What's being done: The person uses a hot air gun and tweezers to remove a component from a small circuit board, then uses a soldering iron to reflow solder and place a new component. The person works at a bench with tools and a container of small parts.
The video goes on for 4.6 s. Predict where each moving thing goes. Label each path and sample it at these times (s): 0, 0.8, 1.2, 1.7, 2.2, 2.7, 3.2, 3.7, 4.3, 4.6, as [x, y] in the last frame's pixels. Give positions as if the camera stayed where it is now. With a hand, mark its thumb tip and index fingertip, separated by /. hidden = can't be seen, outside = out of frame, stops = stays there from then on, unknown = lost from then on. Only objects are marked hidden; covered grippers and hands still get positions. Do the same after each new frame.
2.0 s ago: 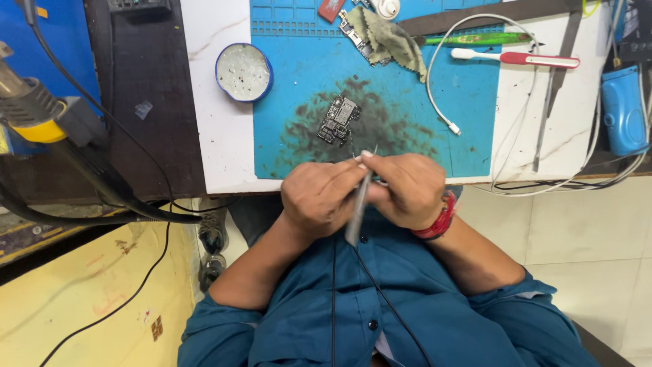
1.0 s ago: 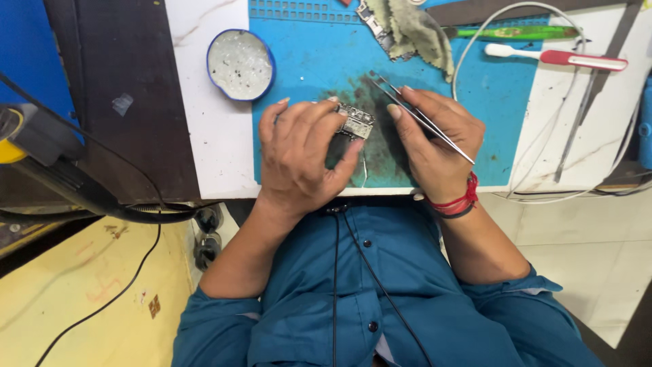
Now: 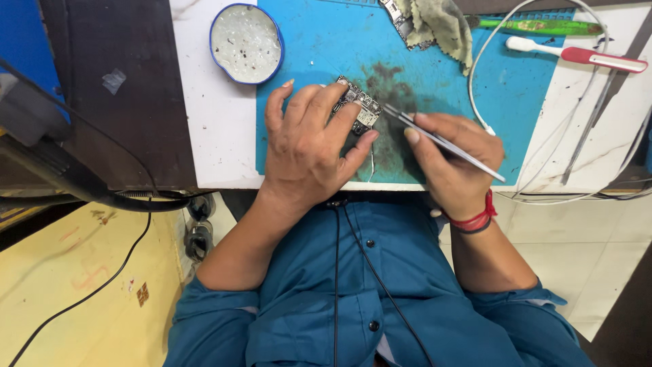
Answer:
metal tweezers: [445, 144] [438, 147] [437, 146] [435, 145] [448, 144] [444, 148] [436, 151] [436, 153] [442, 151] [444, 158]
small circuit board: [358, 105] [356, 99] [356, 96] [355, 96] [356, 96] [363, 122] stops
black and yellow hot air gun: [25, 155] [25, 155] [25, 155] [25, 155] [25, 155] [25, 155] [25, 155] [9, 149] [3, 138] outside
left hand: [374, 131]/[357, 99] [371, 130]/[357, 104] [371, 129]/[359, 103] [371, 130]/[370, 101] [368, 130]/[369, 98] [305, 170]/[290, 166] [124, 198]/[56, 209] [119, 188]/[93, 176] [94, 184]/[71, 171] [49, 209]/outside
right hand: [414, 131]/[420, 115] [405, 137]/[412, 120] [405, 136]/[411, 119] [404, 136]/[409, 118] [414, 133]/[424, 117] [411, 137]/[423, 119] [406, 140]/[417, 124] [404, 142]/[416, 126] [410, 141]/[421, 125] [414, 150]/[427, 132]

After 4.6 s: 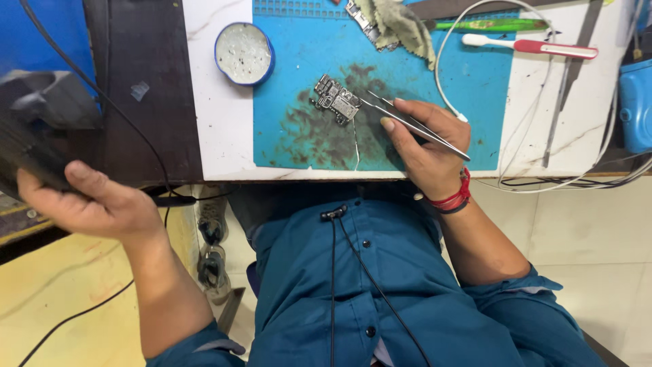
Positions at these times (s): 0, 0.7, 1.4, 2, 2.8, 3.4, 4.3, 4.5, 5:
metal tweezers: [418, 126] [326, 147] [434, 153] [436, 121] [435, 120] [427, 131] stops
black and yellow hot air gun: [20, 151] [358, 135] [280, 94] [269, 31] outside outside outside stops
left hand: [80, 172]/[42, 156] [314, 220]/[294, 204] [171, 149]/[183, 112] [294, 26]/[275, 61] outside outside outside outside outside
right hand: [391, 122]/[400, 104] [320, 173]/[304, 157] [411, 181]/[425, 122] [420, 118]/[429, 87] [413, 120]/[421, 98] [405, 125]/[407, 111] stops

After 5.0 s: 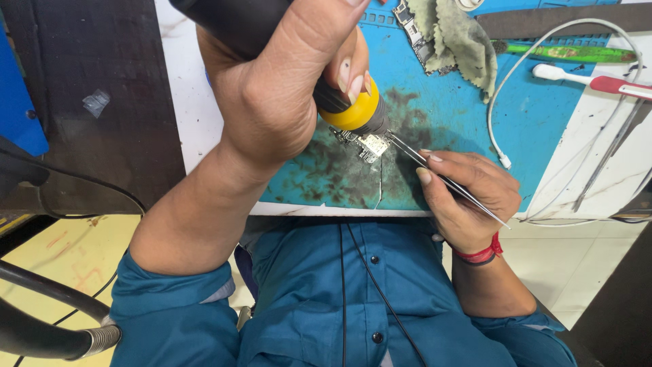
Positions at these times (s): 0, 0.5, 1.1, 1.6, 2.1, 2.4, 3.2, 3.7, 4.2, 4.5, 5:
metal tweezers: [449, 181] [449, 181] [449, 181] [450, 182] [450, 182] [456, 178] [450, 192] [434, 184] [488, 167] [485, 157] [481, 157]
black and yellow hot air gun: [318, 82] [317, 82] [318, 82] [318, 82] [319, 82] [319, 78] [333, 83] [327, 82] stops
left hand: [339, 10]/[365, 22] [336, 10]/[365, 26] [338, 10]/[366, 26] [340, 6]/[369, 26] [342, 5]/[368, 29] [341, 3]/[367, 34] outside/[357, 55] outside/[342, 57] outside/[343, 61] outside/[342, 62] [336, 4]/[349, 53]
right hand: [424, 169]/[431, 158] [424, 168]/[431, 157] [423, 169]/[431, 158] [425, 169]/[432, 158] [424, 169]/[432, 158] [429, 166]/[438, 154] [427, 175]/[437, 169] [429, 184]/[425, 176] [456, 164]/[476, 142] [454, 150]/[468, 131] [450, 149]/[464, 132]

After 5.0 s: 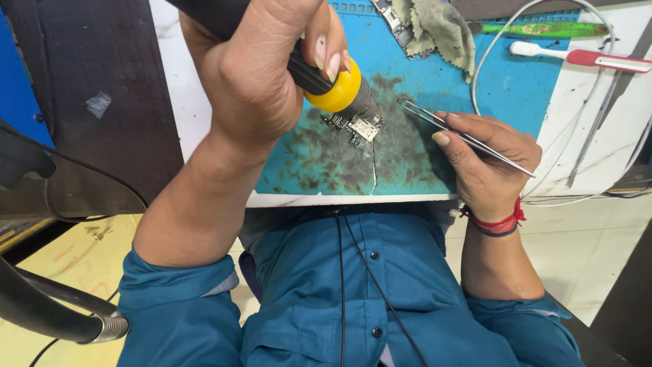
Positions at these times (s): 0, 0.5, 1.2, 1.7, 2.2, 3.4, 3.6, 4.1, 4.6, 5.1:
metal tweezers: [470, 140] [466, 150] [438, 166] [440, 166] [441, 166] [442, 165] [443, 165] [446, 163] stops
black and yellow hot air gun: [305, 64] [307, 65] [307, 67] [306, 67] [306, 67] [310, 67] [310, 67] [311, 66] [323, 68] [326, 61]
left hand: outside/[322, 31] outside/[321, 41] outside/[333, 34] [307, 0]/[329, 35] outside/[330, 31] outside/[325, 46] outside/[324, 47] outside/[324, 46] outside/[364, 11] outside
right hand: [438, 134]/[451, 116] [438, 141]/[448, 128] [411, 153]/[420, 140] unknown

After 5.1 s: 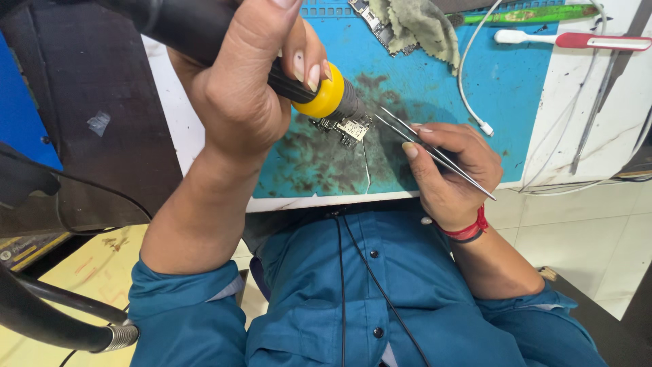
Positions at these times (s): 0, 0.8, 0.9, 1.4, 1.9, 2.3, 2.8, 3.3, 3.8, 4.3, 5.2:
metal tweezers: [437, 155] [434, 155] [434, 155] [435, 154] [433, 159] [430, 158] [428, 158] [428, 157] [432, 156] [435, 155] [450, 159]
black and yellow hot air gun: [281, 73] [285, 79] [288, 82] [290, 80] [282, 76] [280, 75] [280, 75] [280, 76] [279, 77] [294, 87] [225, 175]
left hand: outside outside/[299, 16] outside/[299, 25] outside/[310, 5] outside/[298, 19] outside/[294, 18] outside/[293, 26] [277, 3]/[292, 28] outside/[291, 32] [298, 5]/[296, 48] [87, 186]/[167, 173]
right hand: [408, 143]/[423, 134] [406, 145]/[422, 135] [406, 144]/[421, 135] [407, 142]/[422, 132] [404, 145]/[414, 141] [400, 146]/[410, 141] [399, 146]/[409, 141] [399, 145]/[409, 140] [404, 143]/[414, 138] [407, 141]/[419, 136] [423, 149]/[439, 138]

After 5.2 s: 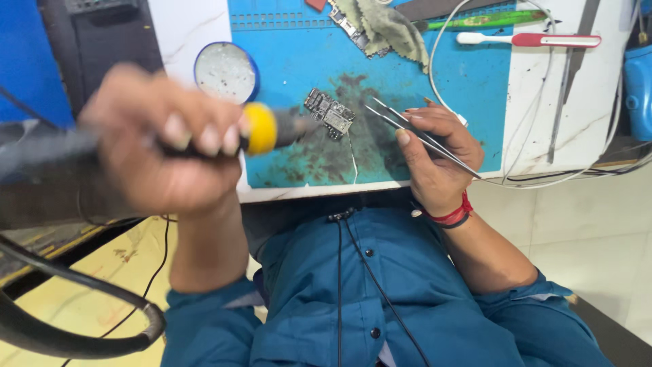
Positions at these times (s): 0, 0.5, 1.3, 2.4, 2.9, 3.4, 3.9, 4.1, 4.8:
metal tweezers: [425, 140] [424, 149] [410, 150] [414, 145] [417, 146] [410, 154] [393, 161] stops
small circuit board: [330, 113] [330, 113] [330, 113] [323, 116] [317, 106] stops
black and yellow hot air gun: [219, 135] outside [11, 159] [41, 190] stops
round blue tin of white paste: [226, 72] [226, 72] [226, 72] [226, 72] [210, 75] [274, 126] [319, 147] stops
left hand: [107, 130]/[171, 135] outside/[14, 231] [17, 215]/[70, 181] [307, 144]/[319, 91] [255, 97]/[169, 59] [301, 144]/[237, 99] [347, 162]/[293, 115] [349, 162]/[293, 116] [350, 163]/[298, 117]
right hand: [400, 132]/[413, 122] [402, 141]/[412, 130] [387, 143]/[397, 131] [393, 142]/[407, 129] [397, 145]/[409, 131] [388, 157]/[406, 138] [368, 160]/[380, 148] stops

